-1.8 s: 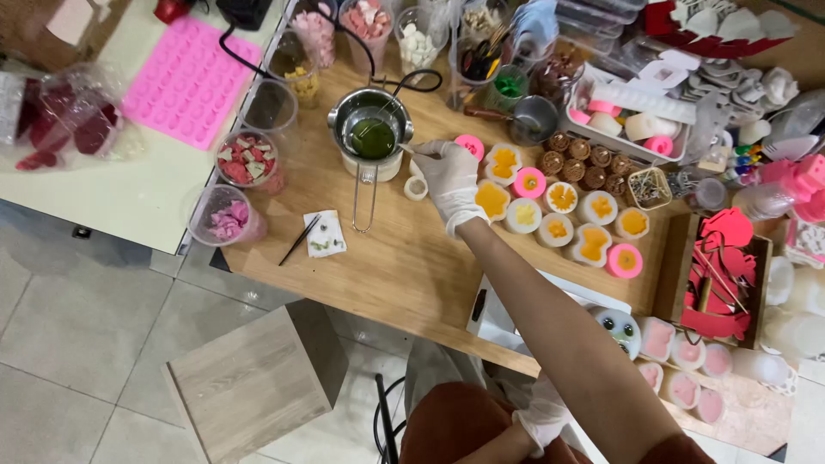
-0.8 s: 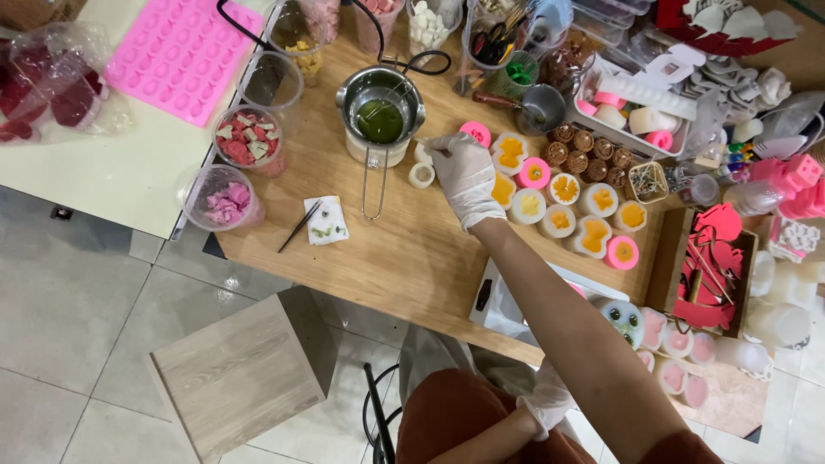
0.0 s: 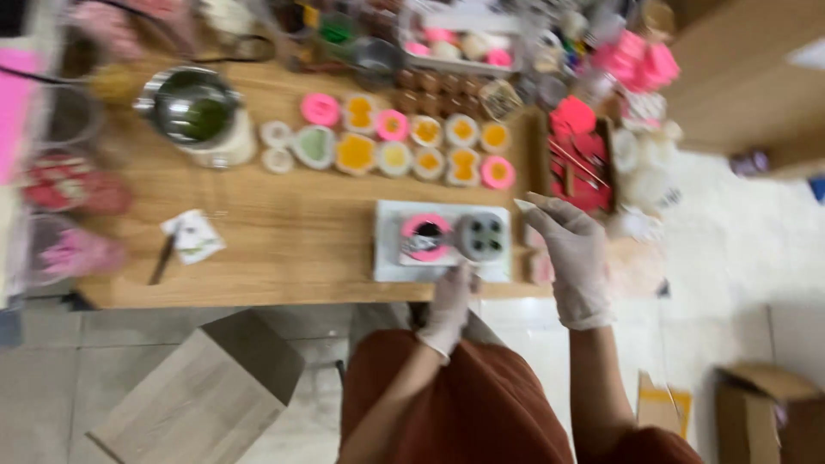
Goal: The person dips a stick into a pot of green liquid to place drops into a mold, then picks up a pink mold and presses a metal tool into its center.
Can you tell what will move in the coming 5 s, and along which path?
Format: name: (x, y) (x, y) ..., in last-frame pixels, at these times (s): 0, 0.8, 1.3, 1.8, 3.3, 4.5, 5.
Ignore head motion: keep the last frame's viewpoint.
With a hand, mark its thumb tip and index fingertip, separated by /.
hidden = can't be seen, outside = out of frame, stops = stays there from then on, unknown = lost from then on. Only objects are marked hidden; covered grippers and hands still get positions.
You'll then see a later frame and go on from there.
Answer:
small wooden stick: (527, 206) (527, 232) (528, 222) (522, 217) (520, 229) (508, 232) (504, 233)
right hand: (532, 213)/(531, 198) (530, 238)/(537, 231) (532, 224)/(536, 216) (525, 218)/(525, 210) (522, 231)/(525, 224) (508, 231)/(509, 224) (505, 234)/(507, 227)

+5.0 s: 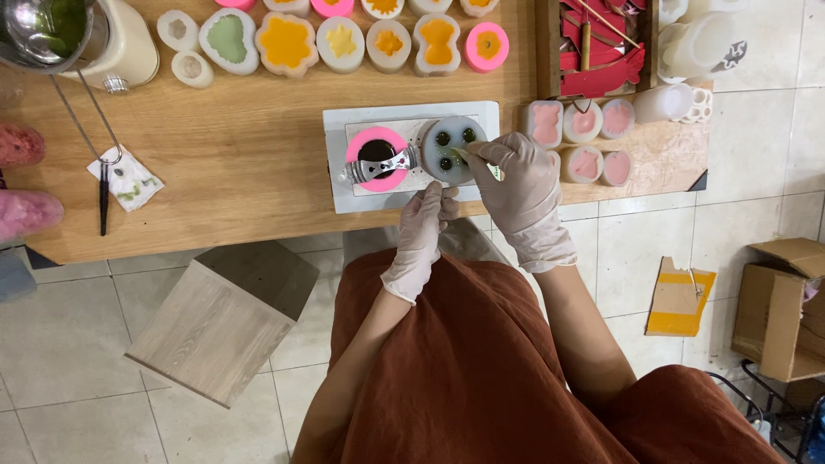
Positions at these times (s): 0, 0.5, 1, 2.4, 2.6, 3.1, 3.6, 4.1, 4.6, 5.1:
small wooden stick: (469, 156) (470, 166) (471, 154) (68, 20) (72, 16) outside (359, 27) (538, 136) (467, 122) (451, 132)
left hand: (434, 185)/(448, 193) (436, 185)/(450, 194) (438, 184)/(451, 194) (463, 182)/(476, 176) (462, 185)/(473, 176) (449, 185)/(456, 194) (441, 180)/(455, 198) (443, 183)/(454, 194) (442, 179)/(456, 187) (440, 178)/(454, 187)
right hand: (471, 158)/(472, 148) (470, 165)/(471, 155) (484, 153)/(481, 146) (78, 28)/(59, 17) (73, 23)/(64, 13) outside (381, 30)/(368, 23) (547, 142)/(540, 132) (480, 127)/(471, 118) (471, 130)/(458, 122)

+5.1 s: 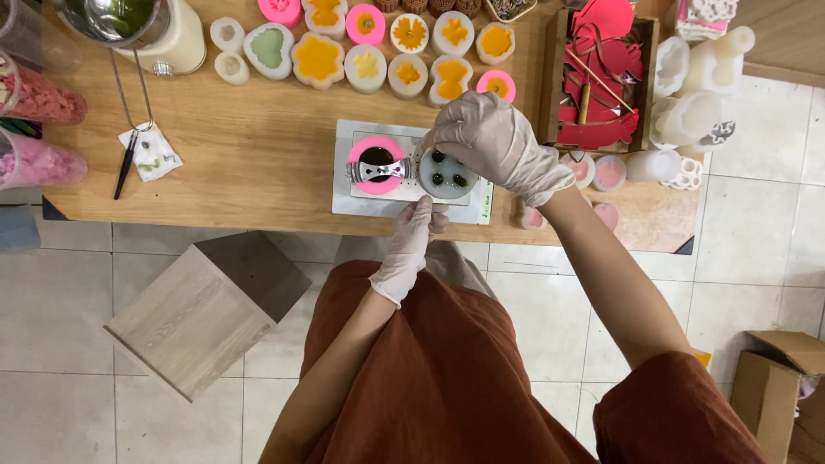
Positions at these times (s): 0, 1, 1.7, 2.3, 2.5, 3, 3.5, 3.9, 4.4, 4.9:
small wooden stick: (427, 151) (434, 153) (444, 157) (450, 160) (451, 161) (453, 164) (462, 168) (467, 171) (478, 170) (457, 154)
right hand: (444, 151)/(434, 143) (444, 155)/(423, 148) (455, 158)/(439, 150) (463, 159)/(446, 152) (467, 162)/(450, 156) (468, 164)/(453, 159) (477, 173)/(459, 167) (480, 175)/(469, 169) (496, 173)/(487, 164) (478, 165)/(468, 154)

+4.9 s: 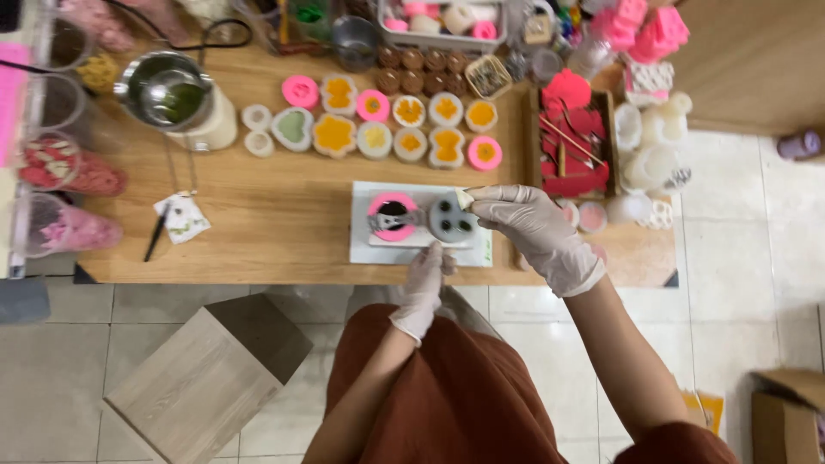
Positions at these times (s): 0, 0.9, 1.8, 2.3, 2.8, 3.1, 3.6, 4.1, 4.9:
small wooden stick: (467, 200) (187, 97) (219, 94) (352, 137) (505, 250) (481, 245) (480, 252) (474, 239) (471, 237)
left hand: (435, 244)/(445, 254) (474, 264)/(466, 243) (468, 261)/(466, 252) (445, 249)/(456, 262) (435, 247)/(445, 260) stops
right hand: (485, 207)/(476, 200) (193, 100)/(187, 91) (216, 96)/(220, 90) (366, 144)/(358, 138) (509, 257)/(515, 246) (489, 254)/(493, 243) (474, 246)/(479, 242) stops

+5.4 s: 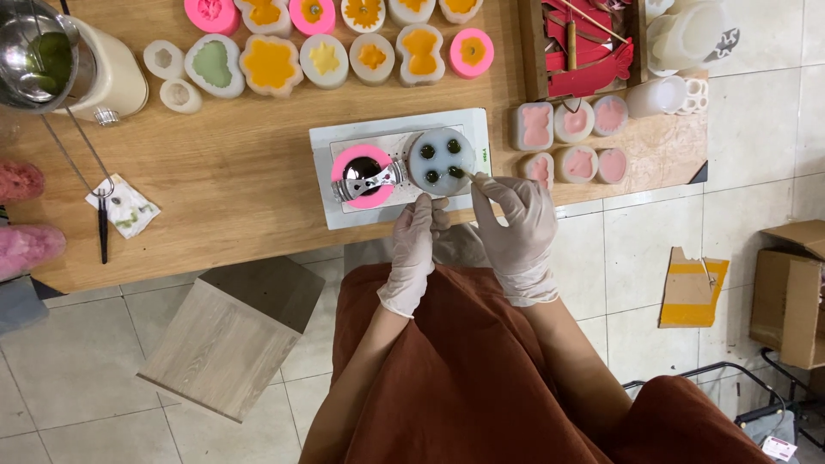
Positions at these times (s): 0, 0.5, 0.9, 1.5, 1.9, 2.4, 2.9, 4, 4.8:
small wooden stick: (474, 179) (473, 199) (421, 140) (10, 21) (32, 31) (33, 31) (112, 10) (463, 202) (459, 175)
left hand: (424, 199)/(440, 206) (427, 197)/(439, 204) (428, 187)/(445, 195) (426, 181)/(448, 198) (439, 186)/(447, 189) (434, 176)/(449, 191) (422, 181)/(438, 205) (431, 187)/(446, 194) (431, 186)/(447, 194)
right hand: (478, 187)/(484, 178) (487, 206)/(490, 206) (436, 152)/(446, 142) (10, 12)/(24, 14) (35, 28)/(44, 25) (39, 26)/(44, 23) (120, 5)/outside (469, 201)/(467, 188) (468, 186)/(470, 168)

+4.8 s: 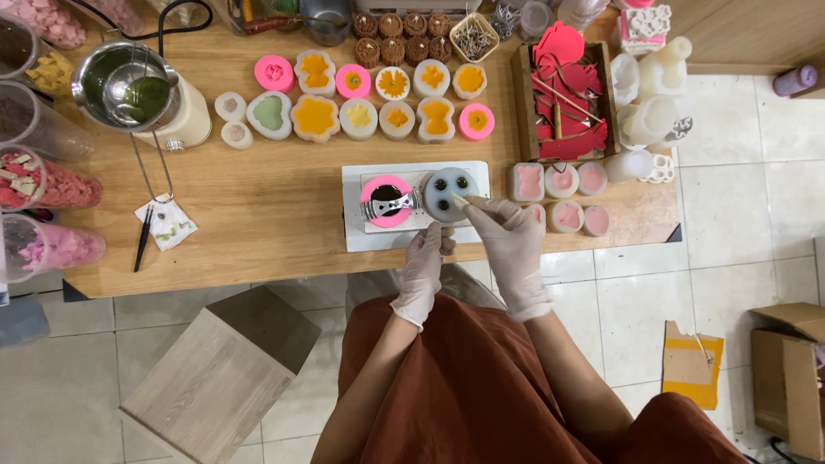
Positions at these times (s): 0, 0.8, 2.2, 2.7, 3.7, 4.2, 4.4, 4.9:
small wooden stick: (463, 204) (213, 90) (158, 93) (177, 87) (457, 223) (461, 229) (460, 229) (459, 220)
right hand: (470, 212)/(471, 199) (236, 89)/(248, 104) (160, 89)/(166, 89) (177, 77)/(185, 80) (463, 226)/(468, 218) (460, 228)/(468, 224) (458, 228)/(466, 225) (454, 220)/(460, 217)

